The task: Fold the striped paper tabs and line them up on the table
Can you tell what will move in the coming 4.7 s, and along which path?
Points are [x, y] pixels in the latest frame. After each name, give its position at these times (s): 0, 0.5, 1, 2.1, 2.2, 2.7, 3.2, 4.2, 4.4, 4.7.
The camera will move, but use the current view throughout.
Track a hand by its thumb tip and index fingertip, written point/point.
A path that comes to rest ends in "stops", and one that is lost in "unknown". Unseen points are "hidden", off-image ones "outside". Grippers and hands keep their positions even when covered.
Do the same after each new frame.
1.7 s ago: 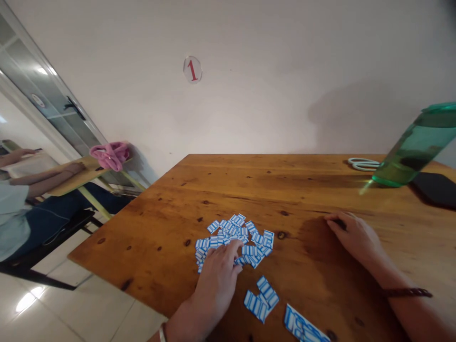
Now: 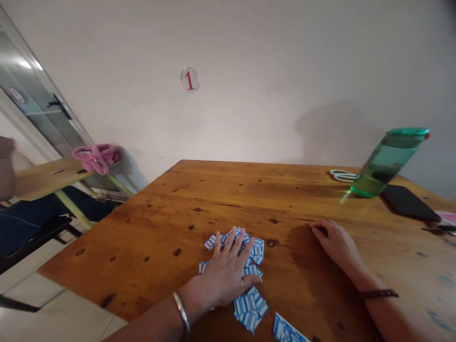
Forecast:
pile of blue striped paper tabs: [237, 263] [232, 271] [241, 252] stops
left hand: [263, 282]/[255, 242] [243, 217]/[241, 207] [237, 222]/[241, 223] [236, 224]/[241, 224] [236, 225]/[241, 223] [236, 222]/[240, 221] [234, 222]/[240, 220] [254, 260]/[246, 218] [254, 250]/[246, 216] [234, 216]/[238, 213]
right hand: [313, 226]/[310, 229] [313, 227]/[310, 229] [309, 227]/[305, 228] [308, 234]/[303, 231] [308, 233]/[303, 229] [307, 230]/[302, 228] [308, 229]/[301, 228] [266, 231]/[263, 222] [264, 232]/[262, 219] [260, 237]/[261, 221]

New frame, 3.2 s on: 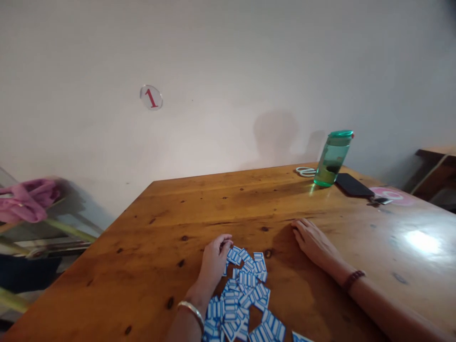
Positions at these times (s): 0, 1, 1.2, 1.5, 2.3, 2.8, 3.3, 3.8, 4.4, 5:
pile of blue striped paper tabs: [238, 297] [238, 297] [238, 297] [238, 297] [241, 295] [242, 294] [247, 303] stops
left hand: [228, 242]/[233, 238] [257, 280]/[239, 235] [255, 269]/[239, 233] [228, 237]/[230, 232] [236, 251]/[225, 232] [233, 243]/[232, 228] [225, 232]/[229, 233] [245, 241]/[249, 244] [255, 256]/[253, 246] [253, 253]/[252, 244]
right hand: [295, 229]/[289, 229] [261, 243]/[256, 233] [259, 245]/[254, 231] [256, 251]/[253, 233] [258, 256]/[253, 236] [262, 245]/[256, 235] [261, 252]/[257, 245] [262, 256]/[258, 250] [261, 254]/[258, 259] [258, 248]/[264, 258]

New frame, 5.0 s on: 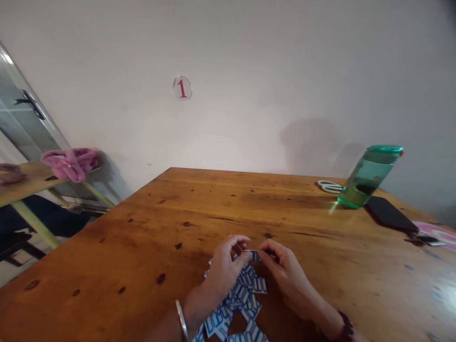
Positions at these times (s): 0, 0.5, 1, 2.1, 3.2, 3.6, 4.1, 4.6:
small stack of blue striped paper tabs: [252, 256] [234, 241] [235, 243] [223, 226] [248, 246] [255, 252] [262, 254] [265, 256]
left hand: [250, 254]/[251, 245] [233, 235]/[235, 237] [228, 232]/[238, 238] [216, 218]/[226, 221] [252, 244]/[251, 241] [258, 248]/[254, 247] [263, 251]/[260, 251] [267, 254]/[266, 256]
right hand: [256, 251]/[260, 262] [265, 283]/[263, 281] [267, 287]/[262, 285] [267, 291]/[261, 291] [267, 251]/[265, 257] [267, 251]/[272, 264] [267, 249]/[272, 258] [267, 250]/[274, 259]

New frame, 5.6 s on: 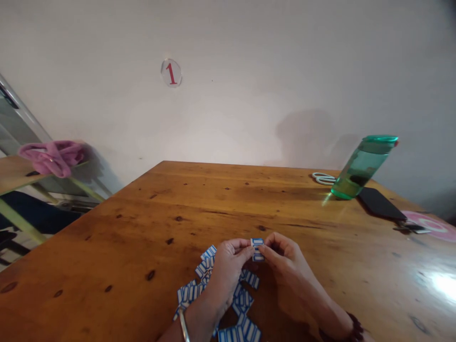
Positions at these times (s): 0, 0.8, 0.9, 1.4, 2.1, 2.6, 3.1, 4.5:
small stack of blue striped paper tabs: [257, 250] [257, 251] [256, 250] [254, 249] [213, 219] [218, 220] [221, 222] [239, 237]
left hand: [261, 247]/[262, 249] [263, 249]/[264, 251] [263, 249]/[262, 251] [256, 245]/[255, 247] [213, 217]/[209, 218] [216, 221]/[213, 221] [219, 223]/[215, 223] [241, 232]/[236, 234]
right hand: [257, 244]/[265, 253] [256, 246]/[264, 255] [256, 245]/[265, 256] [257, 245]/[260, 256] [260, 264]/[244, 266] [242, 262]/[233, 246] [242, 264]/[236, 256] [255, 246]/[261, 250]

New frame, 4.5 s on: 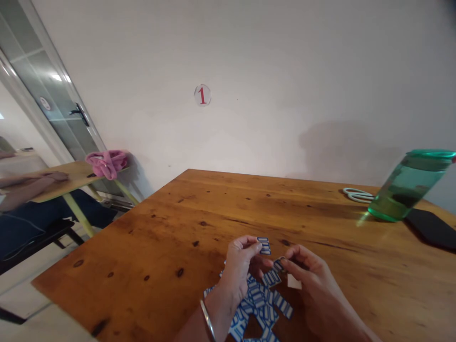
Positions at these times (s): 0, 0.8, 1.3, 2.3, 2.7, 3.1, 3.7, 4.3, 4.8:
small stack of blue striped paper tabs: [264, 246] [264, 246] [270, 253] [278, 259] [275, 256] [283, 265] [280, 260] [279, 261] [282, 263]
left hand: [266, 242]/[260, 243] [266, 243]/[266, 248] [272, 251]/[273, 253] [286, 259]/[283, 266] [279, 252]/[274, 255] [283, 268]/[279, 266] [280, 260]/[279, 263] [284, 257]/[282, 259] [290, 260]/[290, 266]
right hand: [280, 258]/[286, 263] [284, 256]/[283, 261] [283, 258]/[282, 265] [283, 256]/[286, 262] [289, 251]/[291, 255] [284, 255]/[287, 263] [284, 256]/[287, 265] stops

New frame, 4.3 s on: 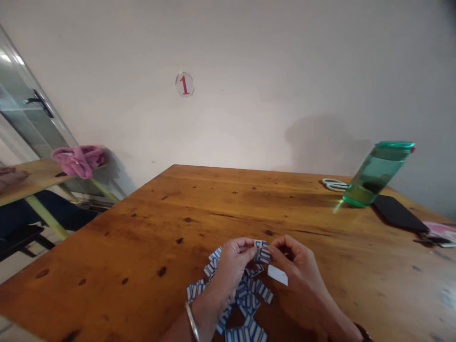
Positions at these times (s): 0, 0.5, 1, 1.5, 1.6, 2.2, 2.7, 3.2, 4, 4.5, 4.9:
pile of blue striped paper tabs: [239, 292] [239, 292] [239, 292] [239, 292] [239, 292] [239, 292] [239, 292] [230, 296] [226, 296] [234, 300] [234, 300]
small stack of blue striped paper tabs: [261, 252] [264, 254] [265, 255] [245, 235] [243, 234] [247, 239] [235, 229] [228, 226] [208, 214] [211, 215] [215, 217]
blue striped paper tab: hidden hidden hidden hidden hidden hidden hidden hidden hidden [250, 238] [269, 238]
blue striped paper tab: hidden hidden hidden hidden hidden hidden hidden hidden hidden [259, 242] [280, 245]
left hand: [265, 248]/[264, 250] [271, 251]/[271, 256] [271, 254]/[272, 257] [248, 235]/[248, 233] [245, 232]/[245, 231] [248, 239]/[248, 238] [237, 228]/[235, 226] [231, 223]/[227, 222] [207, 217]/[206, 213] [212, 217]/[210, 214] [215, 219]/[213, 215]
right hand: [267, 246]/[272, 256] [267, 247]/[270, 256] [267, 248]/[271, 257] [270, 248]/[270, 256] [272, 253]/[272, 265] [258, 267]/[249, 265] [261, 249]/[259, 252] [243, 280]/[233, 267] [250, 271]/[223, 258] [281, 254]/[257, 245] [315, 287]/[285, 262]

